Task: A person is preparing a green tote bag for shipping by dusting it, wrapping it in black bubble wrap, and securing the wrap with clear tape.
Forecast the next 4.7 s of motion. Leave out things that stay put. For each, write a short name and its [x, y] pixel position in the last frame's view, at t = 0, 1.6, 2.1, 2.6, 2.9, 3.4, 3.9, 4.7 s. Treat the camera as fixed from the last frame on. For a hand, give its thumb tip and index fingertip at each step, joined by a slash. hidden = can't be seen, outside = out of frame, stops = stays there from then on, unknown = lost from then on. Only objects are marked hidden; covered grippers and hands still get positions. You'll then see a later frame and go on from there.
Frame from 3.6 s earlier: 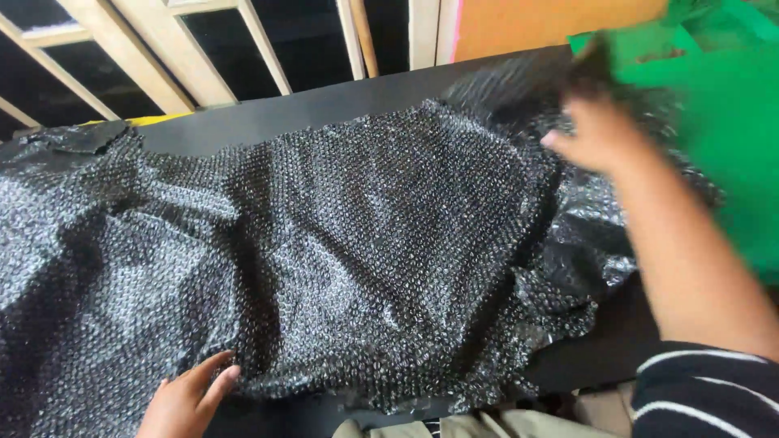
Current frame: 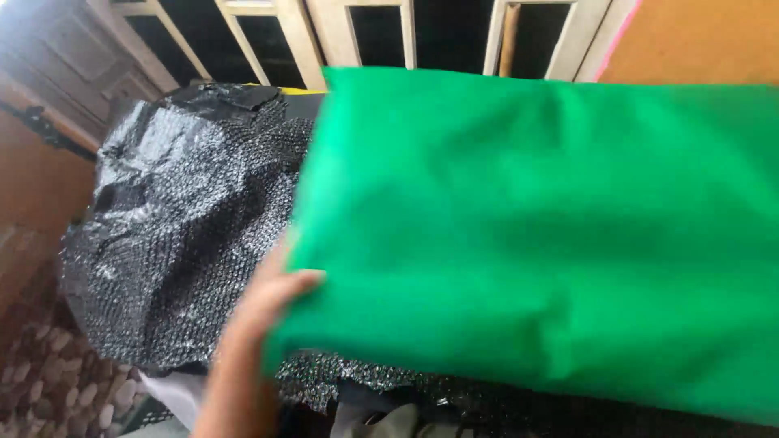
black bubble wrap sheet: [207, 237] [207, 237] [207, 237] [348, 263] [342, 263] [342, 266] [335, 282] [462, 279]
filled green tote bag: [548, 237] [725, 266] [667, 252] [617, 278] [628, 276] [613, 280] [616, 274] [666, 285]
left hand: [328, 283]/[303, 234] [538, 276]/[494, 228] [457, 269]/[439, 221] [291, 283]/[260, 267] [270, 308]/[245, 300] [246, 309]/[249, 310] [235, 277]/[243, 253] [537, 370]/[556, 325]

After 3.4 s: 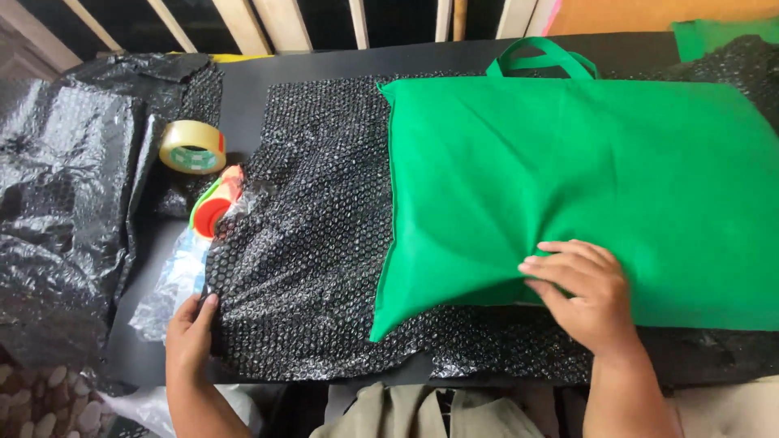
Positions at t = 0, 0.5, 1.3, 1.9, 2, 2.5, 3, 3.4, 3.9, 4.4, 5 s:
black bubble wrap sheet: [310, 237] [309, 248] [448, 214] [446, 229] [444, 226] [461, 194] [481, 176] [482, 196] [481, 230] [484, 228] [480, 203]
filled green tote bag: [584, 201] [587, 195] [635, 195] [612, 186] [612, 182] [623, 185] [650, 183] [655, 189] [643, 201] [665, 202] [664, 181]
left hand: [212, 299]/[216, 300] [193, 258]/[198, 232] [524, 298]/[537, 253] [426, 235]/[408, 221] [401, 214]/[382, 212] [417, 69]/[403, 56] [440, 41]/[430, 43] [425, 226]/[414, 177] [421, 288]/[385, 230] [426, 232]/[389, 173] [440, 248]/[417, 186]
right hand: [520, 276]/[517, 273] [507, 283]/[510, 270] [504, 291]/[514, 271] [515, 330]/[514, 293] [507, 312]/[517, 292] [507, 300]/[520, 290] [526, 316]/[519, 301] [519, 322]/[522, 303] [636, 361]/[638, 346] [775, 307]/outside [621, 256]/[578, 243]

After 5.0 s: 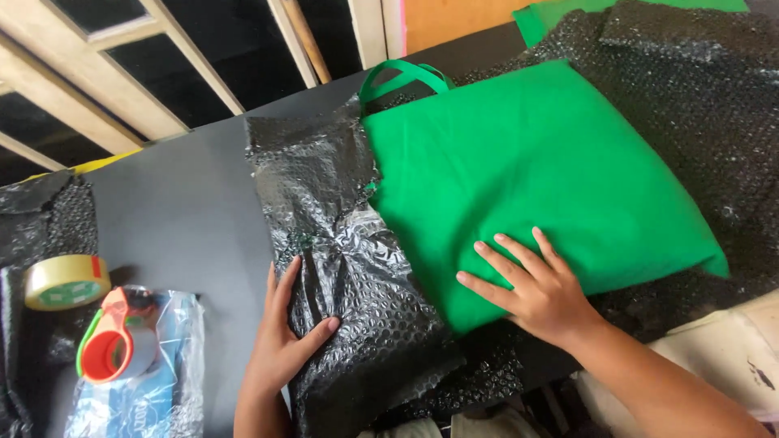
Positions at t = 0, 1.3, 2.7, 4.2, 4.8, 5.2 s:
black bubble wrap sheet: [347, 274] [585, 150] [377, 155] [367, 243] [361, 242] [354, 253]
filled green tote bag: [517, 195] [374, 205] [317, 248] [271, 126] [273, 131] [259, 131]
left hand: [335, 320]/[299, 260] [214, 375]/[178, 313] [257, 356]/[231, 297] [221, 275]/[228, 247] [273, 300]/[230, 258] [152, 320]/[146, 276]
right hand: [504, 275]/[460, 277] [508, 177]/[506, 173] [392, 247]/[380, 216] [340, 422]/[343, 416] [394, 393]/[383, 377] [417, 335]/[425, 299]

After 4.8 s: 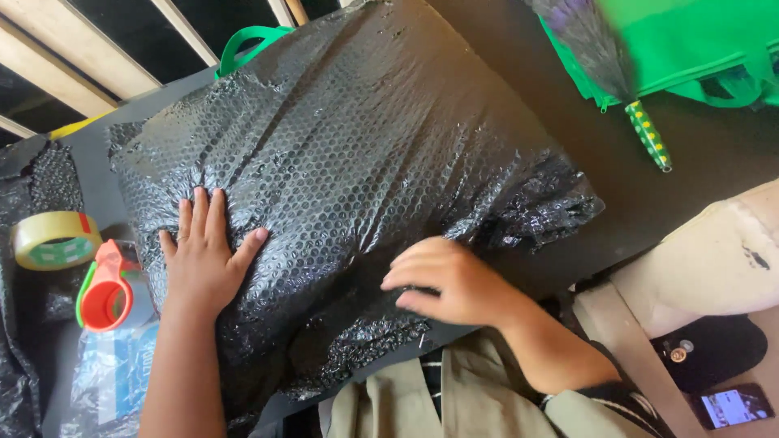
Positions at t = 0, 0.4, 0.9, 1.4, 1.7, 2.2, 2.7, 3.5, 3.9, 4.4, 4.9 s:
black bubble wrap sheet: [353, 170] [345, 180] [336, 175] [381, 132] [378, 127] [368, 133] [352, 156] [368, 144] [361, 132] [372, 143] [361, 141]
filled green tote bag: [250, 49] [235, 47] [200, 53] [188, 139] [186, 138] [191, 177] [345, 317] [376, 327] [449, 295] stops
left hand: [268, 229]/[220, 194] [145, 253]/[134, 211] [211, 286]/[182, 270] [362, 308]/[362, 262] [317, 262]/[259, 206] [348, 337]/[312, 251] [515, 335]/[500, 236] [205, 194]/[191, 181] [278, 296]/[211, 245] [266, 328]/[217, 279] [235, 363]/[204, 312]
right hand: [397, 304]/[385, 290] [416, 257]/[422, 219] [413, 204]/[436, 158] [504, 114]/[506, 56] [490, 196]/[504, 137] [523, 184]/[514, 132] [530, 59]/[508, 25] [541, 198]/[565, 145] [558, 119]/[568, 58] [544, 169]/[544, 115] [574, 137]/[542, 105]

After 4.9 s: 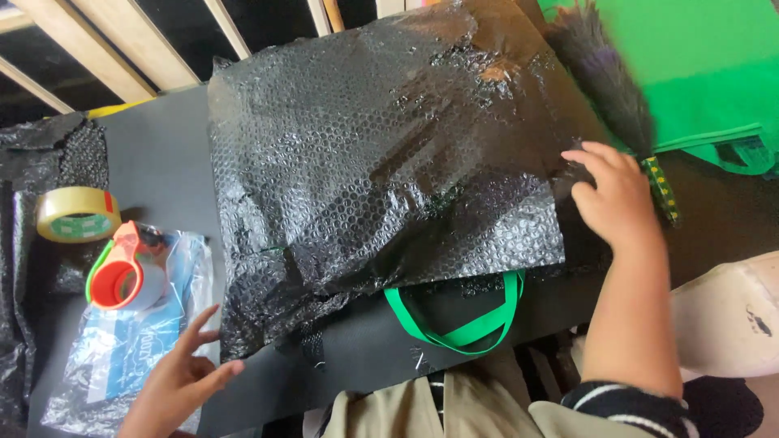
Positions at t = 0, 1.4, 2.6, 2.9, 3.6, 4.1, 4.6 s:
black bubble wrap sheet: [389, 164] [398, 147] [383, 160] [382, 171] stops
filled green tote bag: [456, 322] [464, 327] [443, 336] stops
orange tape dispenser: [124, 275] [124, 275] [124, 275] [115, 273] [290, 310] [398, 312] [394, 315]
left hand: [238, 362]/[214, 307] [338, 230]/[300, 168] [198, 213]/[160, 184] [153, 295]/[95, 286] [285, 376]/[269, 347] [390, 359]/[390, 326] [396, 364]/[396, 332]
right hand: [591, 187]/[563, 153] [501, 107]/[532, 89] [435, 239]/[441, 181] [439, 271]/[435, 233] [420, 306]/[407, 271] [423, 290]/[420, 268] [412, 293]/[415, 264]

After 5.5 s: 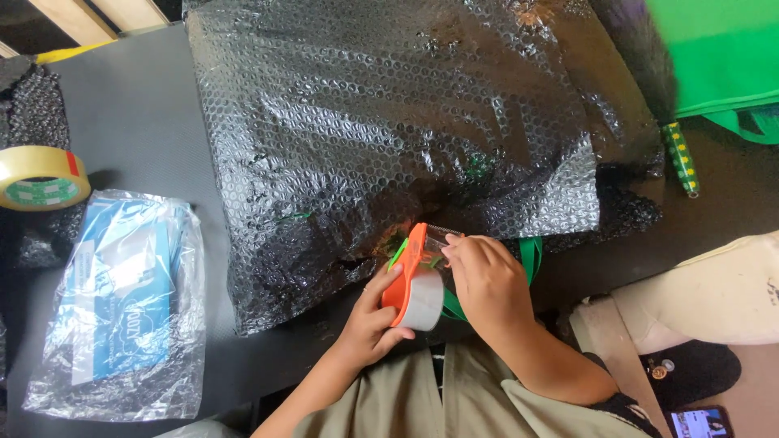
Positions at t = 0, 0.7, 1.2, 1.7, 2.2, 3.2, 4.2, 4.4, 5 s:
black bubble wrap sheet: [408, 128] [408, 128] [408, 128] [408, 128] [408, 128] [408, 128] [464, 95] [450, 88] [436, 91]
orange tape dispenser: [416, 280] [418, 280] [414, 289] [406, 318] [376, 350] [145, 388] [154, 256] stops
strip of clear tape: hidden hidden hidden [474, 291] [457, 284] [398, 339] outside outside outside
left hand: [408, 334]/[390, 327] [401, 335]/[392, 321] [397, 347]/[392, 329] [397, 369]/[360, 357] [353, 409]/[330, 384] outside [379, 137]/[360, 68] [415, 141]/[395, 84] [466, 49]/outside
right hand: [448, 251]/[454, 256] [448, 261]/[462, 263] [444, 275]/[465, 277] [491, 277]/[520, 286] [463, 263]/[488, 261] [405, 319]/[417, 312] [582, 58]/outside [563, 76]/outside [548, 77]/outside

